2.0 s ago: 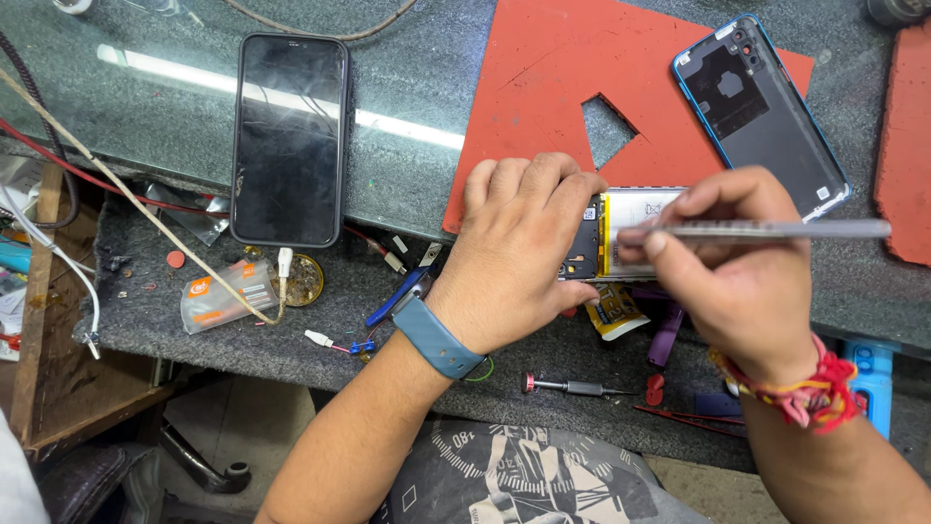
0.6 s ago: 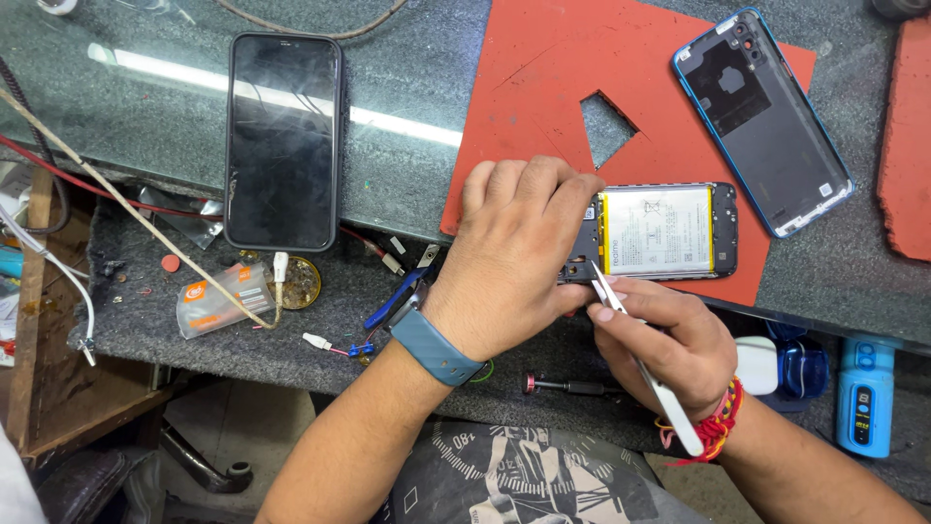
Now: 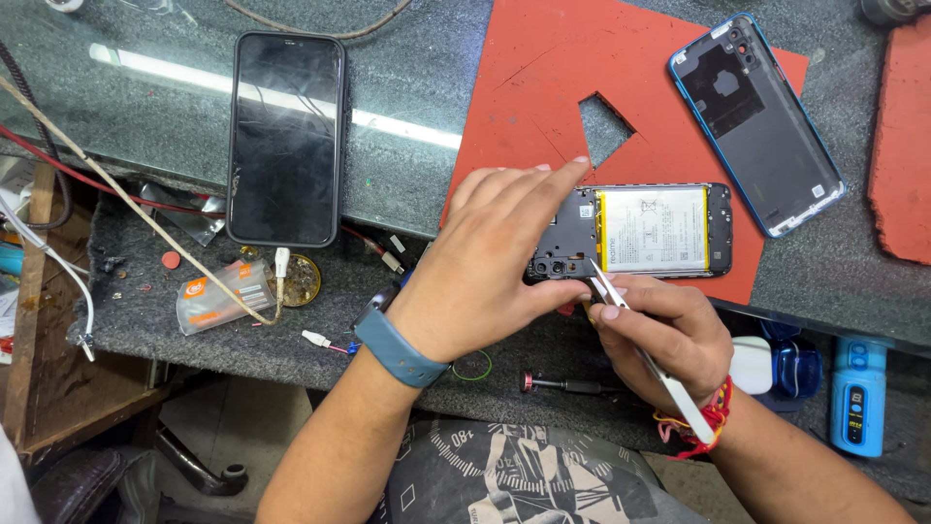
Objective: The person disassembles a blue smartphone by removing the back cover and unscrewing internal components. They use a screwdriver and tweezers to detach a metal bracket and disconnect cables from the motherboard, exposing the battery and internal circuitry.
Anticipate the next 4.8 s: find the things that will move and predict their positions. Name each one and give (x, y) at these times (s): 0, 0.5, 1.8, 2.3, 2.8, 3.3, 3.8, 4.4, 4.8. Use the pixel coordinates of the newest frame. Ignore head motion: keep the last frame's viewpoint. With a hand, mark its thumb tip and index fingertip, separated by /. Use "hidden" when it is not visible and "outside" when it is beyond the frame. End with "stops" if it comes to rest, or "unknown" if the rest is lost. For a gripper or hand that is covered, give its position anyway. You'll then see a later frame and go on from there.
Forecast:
silver tweezers: (650, 354) (636, 350) (577, 348) (581, 364) stops
red-capped precision screwdriver: (575, 386) (575, 386) (575, 386) (566, 390) (639, 150) (614, 154) (598, 155) (590, 158) (589, 150)
left hand: (581, 297)/(585, 156) (588, 296)/(551, 139) (587, 296)/(477, 151) (587, 298)/(476, 159) (589, 296)/(477, 157) (590, 298)/(484, 156) stops
right hand: (595, 308)/(605, 306) (595, 309)/(597, 311) (582, 377)/(590, 351) (585, 414)/(569, 390) (617, 163)/(628, 136) (590, 169)/(598, 136) (579, 177)/(611, 138) (589, 177)/(594, 135) (572, 184)/(551, 122)

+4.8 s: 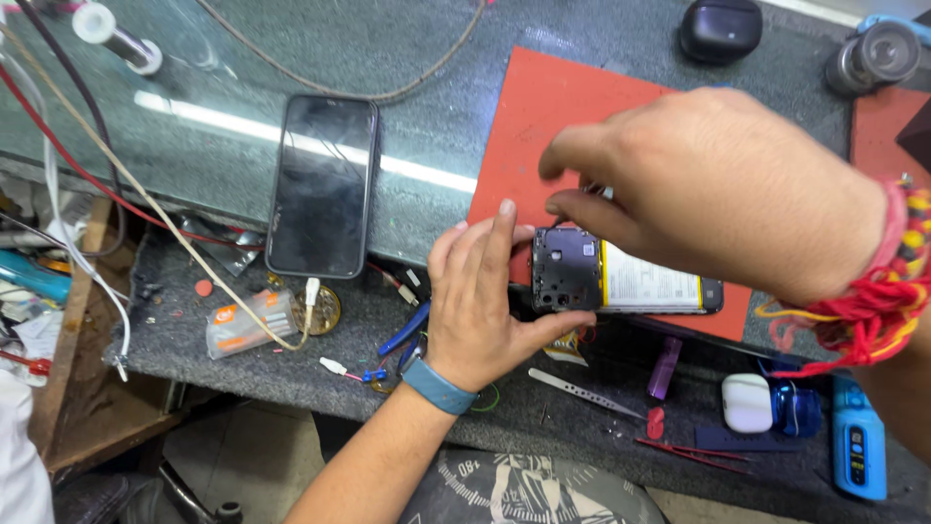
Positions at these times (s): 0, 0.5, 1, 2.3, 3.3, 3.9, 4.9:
red-capped precision screwdriver: (589, 196) (597, 199) (605, 201) (603, 154) (599, 163) (597, 165) hidden
black motherboard cover bracket: (567, 269) (567, 269) (567, 269) (554, 232) (520, 152) stops
left hand: (587, 326)/(501, 203) (591, 331)/(507, 206) (592, 330)/(509, 206) (551, 277)/(538, 228) (505, 174)/(477, 125) (518, 226)/(516, 211) (530, 267)/(526, 216)
right hand: (576, 223)/(558, 173) (593, 239)/(568, 189) (604, 230)/(583, 180) (616, 139)/(629, 92) (613, 153)/(633, 98) (612, 155)/(634, 99) (622, 321)/(594, 224)

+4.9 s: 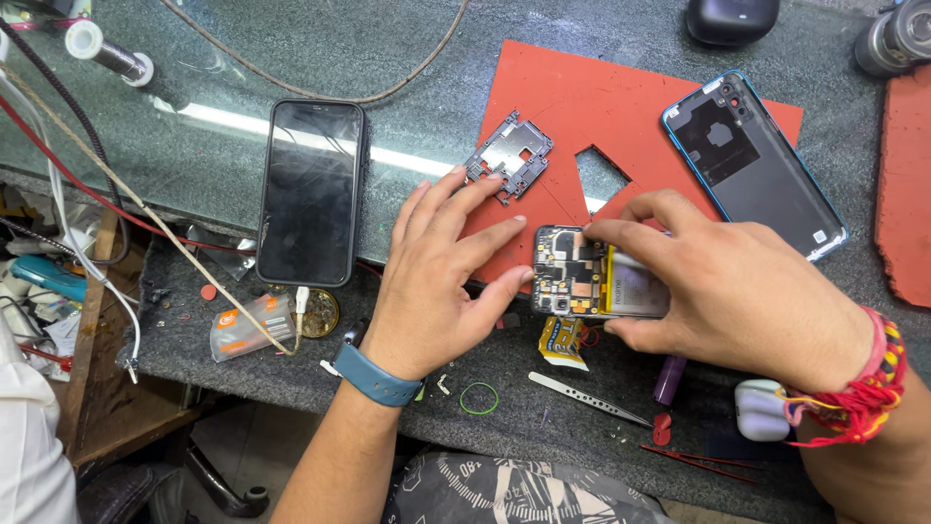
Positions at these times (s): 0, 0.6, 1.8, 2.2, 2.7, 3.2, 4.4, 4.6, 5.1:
opened smartphone with exposed battery: (614, 274) (637, 276) (586, 340) (565, 347) (638, 262) (622, 256) (615, 259) stops
red-capped precision screwdriver: hidden hidden hidden (732, 339) (773, 316) (713, 345) (705, 357) (700, 363) (718, 342)
black motherboard cover bracket: (509, 156) (496, 140) (489, 143) stops
left hand: (524, 276)/(519, 223) (503, 226)/(490, 178) (560, 364)/(557, 320) (538, 326)/(533, 278) (640, 247)/(641, 207) (621, 330)/(630, 262) stops
right hand: (625, 331)/(594, 227) (639, 333)/(624, 236) (590, 397)/(623, 277) (672, 353)/(699, 274) (752, 324)/(721, 262) (703, 355)/(653, 289) (694, 370)/(654, 289) (687, 378)/(649, 289) (735, 337)/(659, 291)

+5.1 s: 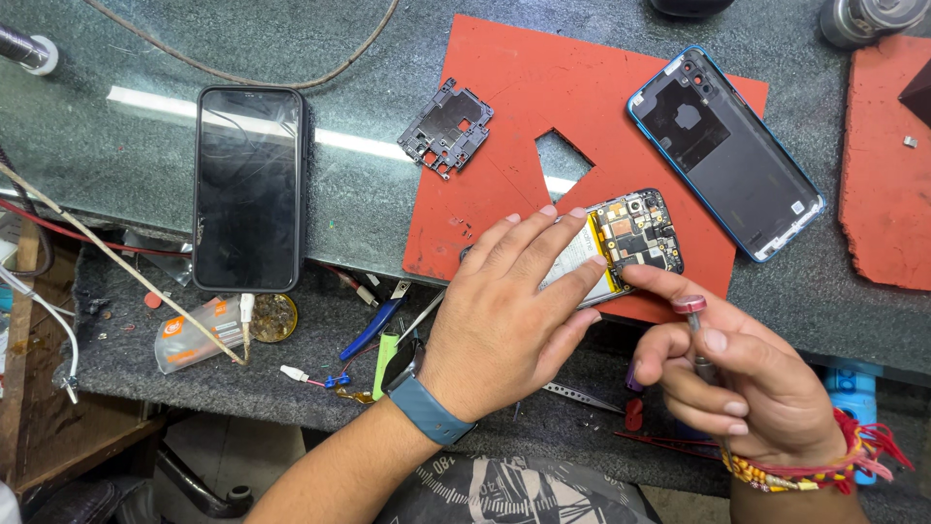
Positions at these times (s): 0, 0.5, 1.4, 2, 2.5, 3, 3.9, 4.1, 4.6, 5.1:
opened smartphone with exposed battery: (585, 252) (584, 252) (579, 251) (581, 252) (582, 265) (570, 268) (589, 260) (590, 260) (613, 248) (614, 247)
red-capped precision screwdriver: (695, 332) (679, 339) (683, 330) (656, 325) (669, 305) (650, 315) (745, 310) (738, 313) (730, 313) (727, 314)
left hand: (592, 322)/(597, 260) (591, 321)/(592, 254) (589, 323)/(588, 256) (588, 321)/(586, 257) (581, 327)/(587, 242) (523, 334)/(519, 275) (589, 340)/(608, 223) (588, 341)/(607, 223) (574, 343)/(584, 230) (576, 352)/(572, 258)
right hand: (712, 327)/(635, 279) (666, 353)/(628, 279) (686, 331)/(626, 266) (640, 335)/(612, 244) (669, 299)/(621, 242) (622, 330)/(609, 241) (723, 319)/(709, 240) (720, 321)/(703, 242) (712, 323)/(690, 244) (709, 324)/(687, 245)

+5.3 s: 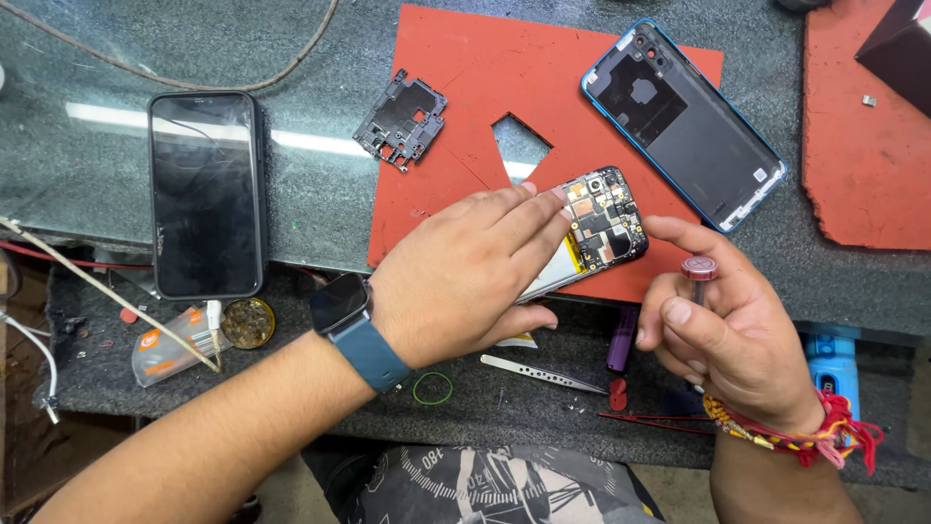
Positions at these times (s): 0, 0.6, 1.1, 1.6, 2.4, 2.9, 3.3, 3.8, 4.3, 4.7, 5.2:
opened smartphone with exposed battery: (579, 237) (577, 236) (577, 234) (571, 232) (542, 246) stops
red-capped precision screwdriver: (698, 291) (696, 291) (694, 293) (696, 294) (688, 298) (689, 298) (684, 301) (684, 307) (682, 308) stops
red charging cable: (87, 263) (87, 263) (87, 263) (87, 263) (87, 263) (87, 263) (87, 263) (87, 263) (87, 263) (87, 263) (56, 265)
left hand: (548, 327)/(569, 208) (546, 317)/(576, 215) (544, 313)/(575, 235) (544, 316)/(574, 228) (263, 404)/(244, 383) (40, 417)/(25, 403) (158, 374)/(143, 359) (218, 328)/(195, 313) (93, 368)/(84, 360) (313, 340)/(312, 281) (317, 322)/(325, 296)
right hand: (679, 302)/(654, 225) (678, 304)/(651, 226) (676, 308)/(648, 232) (677, 310)/(650, 234) (670, 315)/(648, 238) (670, 313)/(652, 244) (665, 317)/(650, 250) (665, 322)/(648, 251) (659, 325)/(639, 253) stops

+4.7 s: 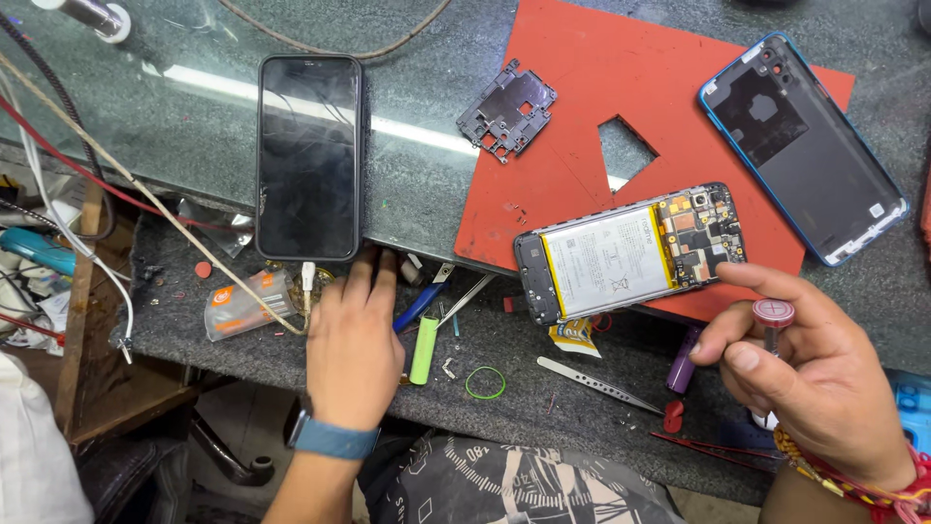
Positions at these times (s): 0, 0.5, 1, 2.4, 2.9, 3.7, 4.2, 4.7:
opened smartphone with exposed battery: (630, 253) (630, 253) (630, 253) (629, 255) (631, 254) (649, 273) (644, 283) (622, 263)
red charging cable: (157, 213) (158, 210) (126, 328) (150, 255) (150, 251) (184, 263) (173, 266) (173, 266)
left hand: (383, 316)/(391, 258) (387, 299)/(398, 275) (316, 433)/(317, 406) (486, 310)/(492, 280) (492, 315)/(493, 284) (576, 369)/(577, 311) (578, 383)/(580, 329) (481, 335)/(481, 291)
right hand: (743, 351)/(730, 273) (740, 355)/(725, 278) (732, 359)/(720, 282) (721, 356)/(713, 281) (722, 356)/(714, 281) (716, 300)/(753, 241) (719, 300)/(752, 248) (703, 302)/(727, 250)

